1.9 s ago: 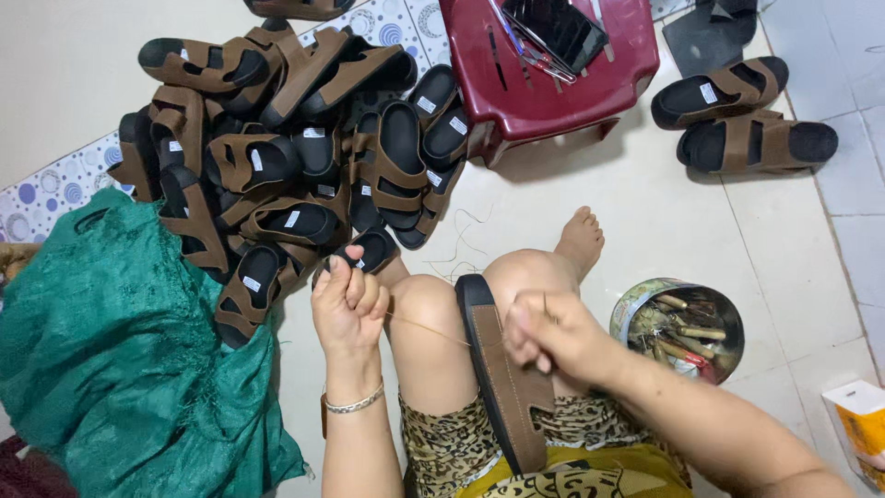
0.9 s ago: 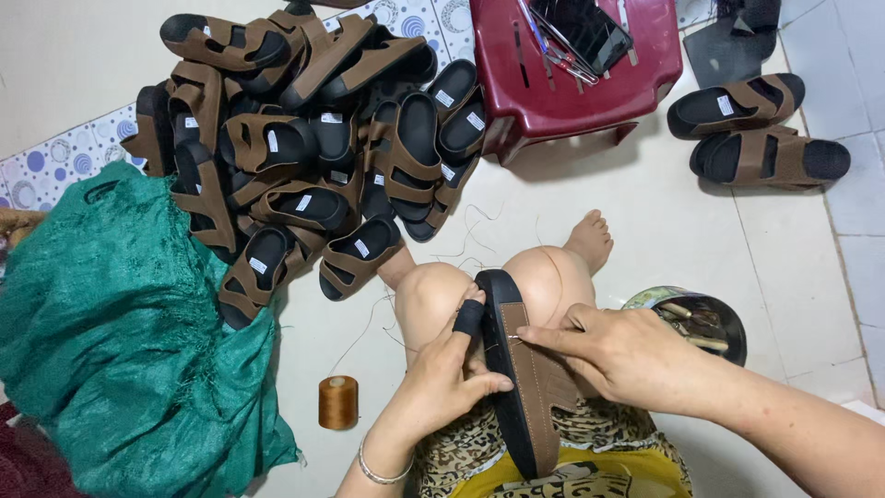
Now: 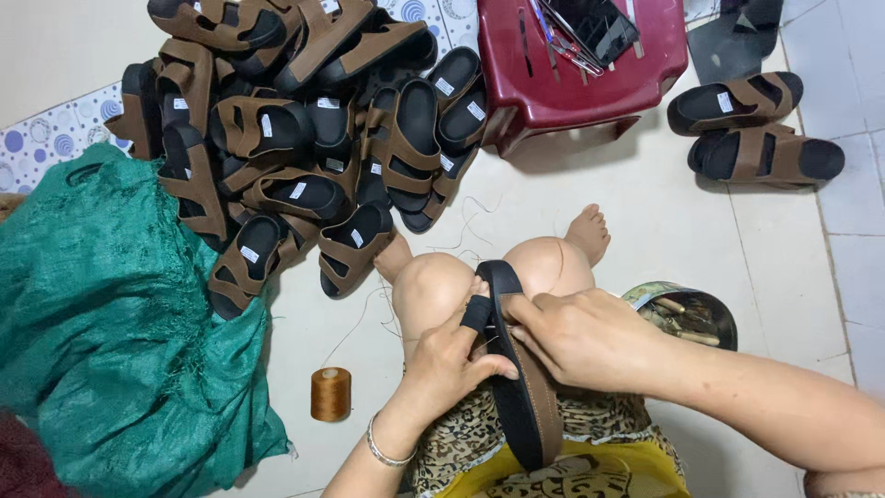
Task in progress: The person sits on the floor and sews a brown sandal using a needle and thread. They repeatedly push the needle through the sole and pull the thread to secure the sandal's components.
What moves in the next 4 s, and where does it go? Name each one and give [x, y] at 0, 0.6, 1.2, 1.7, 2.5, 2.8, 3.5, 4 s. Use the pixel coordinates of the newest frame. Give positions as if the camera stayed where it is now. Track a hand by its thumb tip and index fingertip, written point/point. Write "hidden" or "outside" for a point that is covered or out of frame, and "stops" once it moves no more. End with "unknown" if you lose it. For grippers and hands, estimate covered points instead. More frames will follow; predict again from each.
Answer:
brown sandal with black sole: [523, 365] [528, 377] [524, 371] [525, 367] [540, 393] [536, 379] [529, 372] [528, 382]
sewing awl needle: [509, 326] [534, 335] [555, 327] [608, 334] [578, 378] [556, 321] [624, 276] hidden
brown sewing thread: [560, 263] [509, 335] [499, 339] [500, 338] [542, 325] [539, 312] [536, 332] [521, 351]
left hand: [518, 372]/[482, 287] [504, 348]/[498, 331] [444, 355]/[437, 323] [425, 374]/[420, 345] [546, 391]/[494, 353] [570, 377]/[512, 367] [546, 385]/[507, 386] [483, 306]/[497, 298]
right hand: [518, 337]/[517, 312] [553, 347]/[522, 308] [596, 338]/[545, 330] [678, 385]/[608, 327] [592, 387]/[571, 373] [581, 345]/[575, 306] [625, 252]/[624, 247] [558, 381]/[554, 333]

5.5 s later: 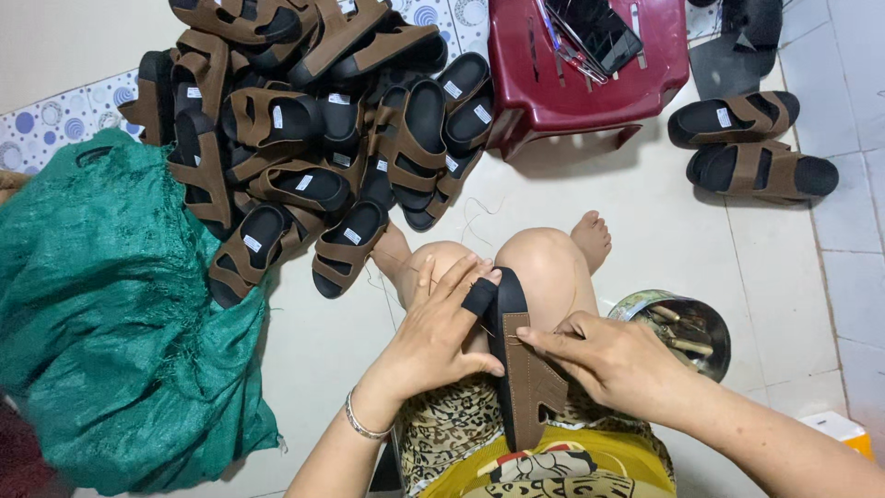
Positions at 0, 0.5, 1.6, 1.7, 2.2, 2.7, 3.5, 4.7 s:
sewing awl needle: [534, 336] [513, 327] [642, 336] [631, 325] [598, 342] [747, 237] [595, 278] [543, 321]
brown sewing thread: [484, 329] [484, 329] [538, 328] [543, 329] [489, 337] [562, 330] [477, 271] [555, 274]
left hand: [510, 376]/[498, 275] [511, 367]/[499, 272] [484, 335]/[474, 334] [527, 366]/[513, 391] [549, 392]/[543, 384] [499, 376]/[493, 409] [420, 171]/[440, 177] [525, 354]/[502, 271]
right hand: [558, 359]/[524, 334] [524, 339]/[526, 327] [654, 332]/[614, 285] [618, 345]/[587, 304] [564, 357]/[537, 352] [711, 221]/[704, 215] [570, 277]/[568, 322] [572, 351]/[538, 317]

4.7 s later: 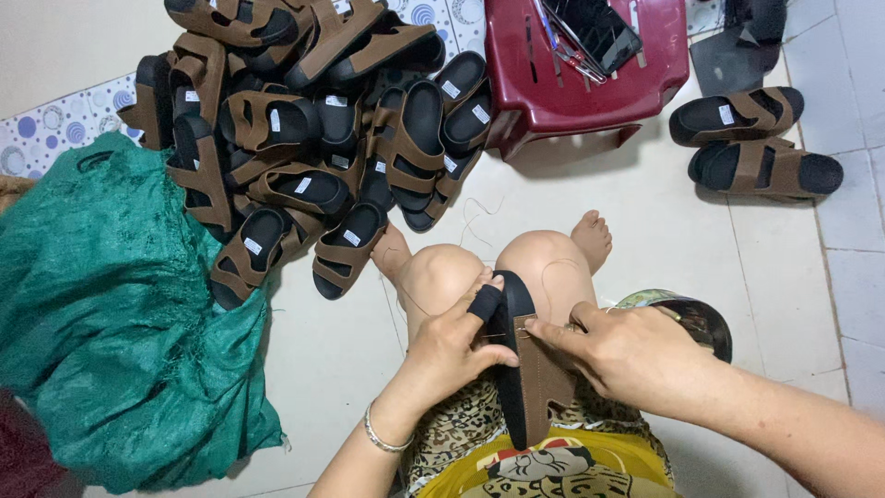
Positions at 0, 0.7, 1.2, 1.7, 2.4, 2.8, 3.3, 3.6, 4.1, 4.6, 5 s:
sewing awl needle: [536, 329] [544, 330] [646, 322] [631, 292] [598, 331] [604, 303] [605, 298] [602, 330] [697, 233] [580, 355] [578, 299]
brown sewing thread: [548, 284] [506, 335] [538, 325] [557, 324] [476, 342] [542, 331] [542, 317] [539, 333] [547, 323] [527, 332] [467, 279]
left hand: [518, 363]/[495, 280] [485, 361]/[493, 356] [483, 333]/[484, 327] [546, 348]/[549, 371] [566, 419]/[525, 424] [559, 433]/[513, 437] [563, 432]/[513, 437] [546, 417]/[505, 430] [481, 354]/[483, 342] [469, 231]/[469, 214] [416, 179]/[438, 186]
right hand: [565, 359]/[531, 325] [547, 344]/[532, 301] [647, 331]/[598, 291] [593, 306]/[587, 317] [559, 337]/[563, 354] [575, 307]/[567, 310] [571, 301]/[559, 303] [567, 339]/[561, 351] [661, 231]/[658, 226] [565, 357]/[565, 362] [550, 293]/[546, 337]

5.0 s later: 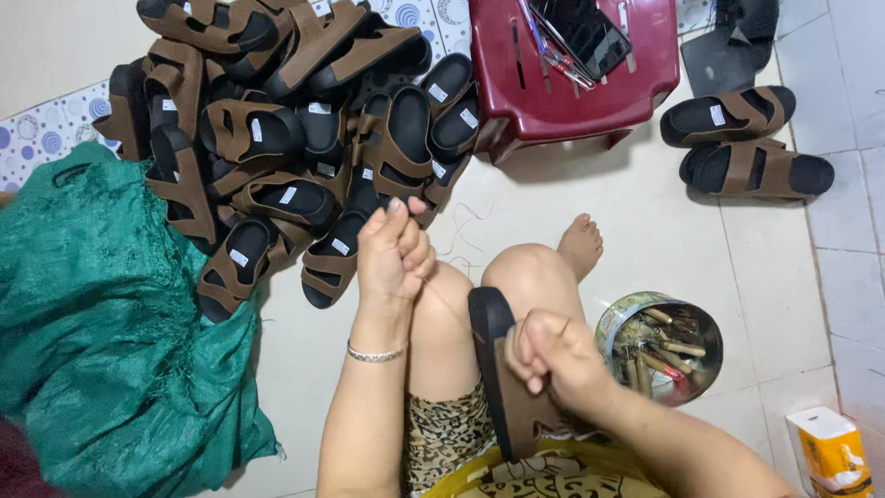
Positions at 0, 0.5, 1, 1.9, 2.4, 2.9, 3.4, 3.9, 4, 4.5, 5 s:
brown sandal with black sole: [506, 376] [506, 376] [513, 381] [517, 380] [516, 382] [514, 381] [515, 397] [512, 395] [518, 394] [508, 380] [508, 380]
sewing awl needle: [561, 332] [543, 343] [528, 351] [526, 346] [568, 354] [601, 347] [537, 379] [619, 323] [562, 370] [561, 361] [627, 289]
brown sewing thread: [449, 307] [437, 326] [471, 347] [493, 357] [510, 352] [522, 354] [493, 376] [530, 348] [499, 342] [455, 302] [441, 314]
left hand: [396, 199]/[419, 206] [361, 285]/[349, 283] [495, 382]/[479, 295] [472, 375]/[467, 374] [485, 362]/[482, 346] [523, 398]/[520, 421] [490, 400]/[492, 392] [470, 372]/[493, 369] [462, 321]/[481, 321] [409, 191]/[429, 197] [330, 270]/[315, 275]
right hand: [533, 327]/[529, 370] [589, 333]/[569, 294] [548, 373]/[516, 349] [528, 361]/[513, 318] [587, 355]/[541, 320] [559, 358]/[559, 377] [505, 385]/[500, 381] [589, 323]/[576, 290] [539, 374]/[526, 337] [526, 359]/[520, 387] [615, 302]/[604, 261]

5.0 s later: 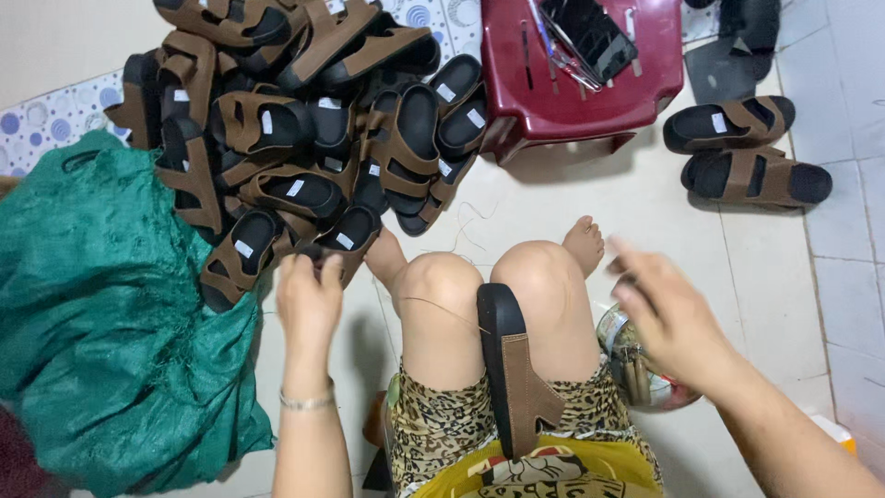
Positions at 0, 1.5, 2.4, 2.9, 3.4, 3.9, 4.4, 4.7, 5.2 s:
brown sandal with black sole: [516, 371] [512, 377] [514, 382] [518, 370] [533, 387] [518, 373] stops
sewing awl needle: [629, 284] [516, 328] [632, 333] [582, 301] [539, 346] [589, 330] [597, 336] [580, 343] [664, 260]
brown sewing thread: [445, 310] [493, 331] [524, 340] [502, 340] [517, 351] [532, 343] [498, 317] [473, 274] [482, 320]
left hand: [339, 263]/[323, 267] [514, 363]/[489, 308] [447, 344]/[451, 319] [563, 393]/[545, 404] [504, 354]/[503, 357] [475, 359]/[497, 353] [444, 279]/[442, 258] [372, 162]/[389, 164] [344, 247]/[320, 252]
right hand: [617, 296]/[608, 256] [525, 345]/[524, 321] [618, 345]/[587, 290] [558, 320]/[547, 337] [514, 359]/[516, 358] [551, 323]/[553, 349] [578, 344]/[571, 379] [552, 335]/[569, 375] [637, 265]/[639, 222]

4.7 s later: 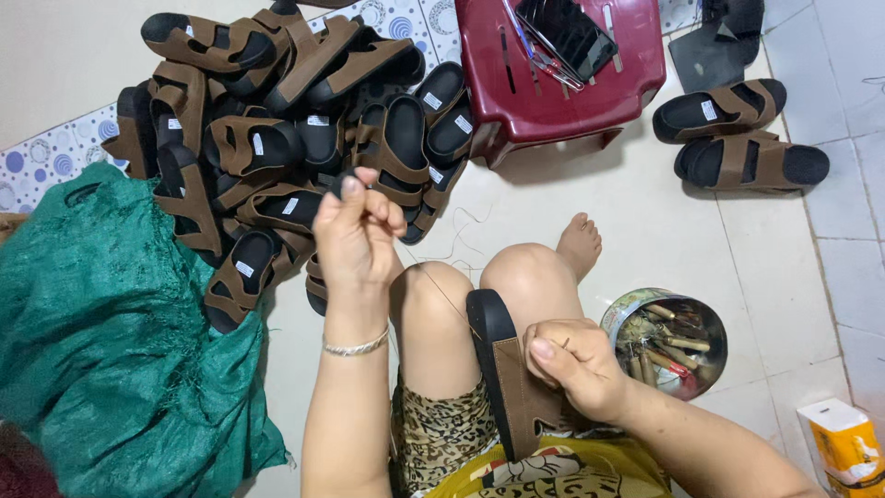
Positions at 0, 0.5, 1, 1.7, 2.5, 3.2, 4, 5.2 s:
sewing awl needle: [564, 346] [650, 255] [522, 343] [499, 327] [599, 325] [566, 305] [576, 306] [660, 242]
brown sewing thread: [440, 290] [445, 339] [445, 339] [445, 339] [516, 343] [515, 352] [516, 345] [440, 314]
left hand: [351, 177]/[369, 177] [334, 260]/[311, 266] [497, 374]/[474, 294] [509, 362]/[484, 299] [485, 341]/[482, 320] [538, 380]/[532, 398] [472, 376]/[457, 403] [339, 262]/[323, 268]
right hand: [535, 340]/[556, 378] [623, 262]/[623, 218] [553, 362]/[510, 337] [526, 340]/[503, 312] [602, 339]/[556, 312] [539, 324]/[534, 337] [554, 322]/[558, 335] [630, 260]/[626, 218]

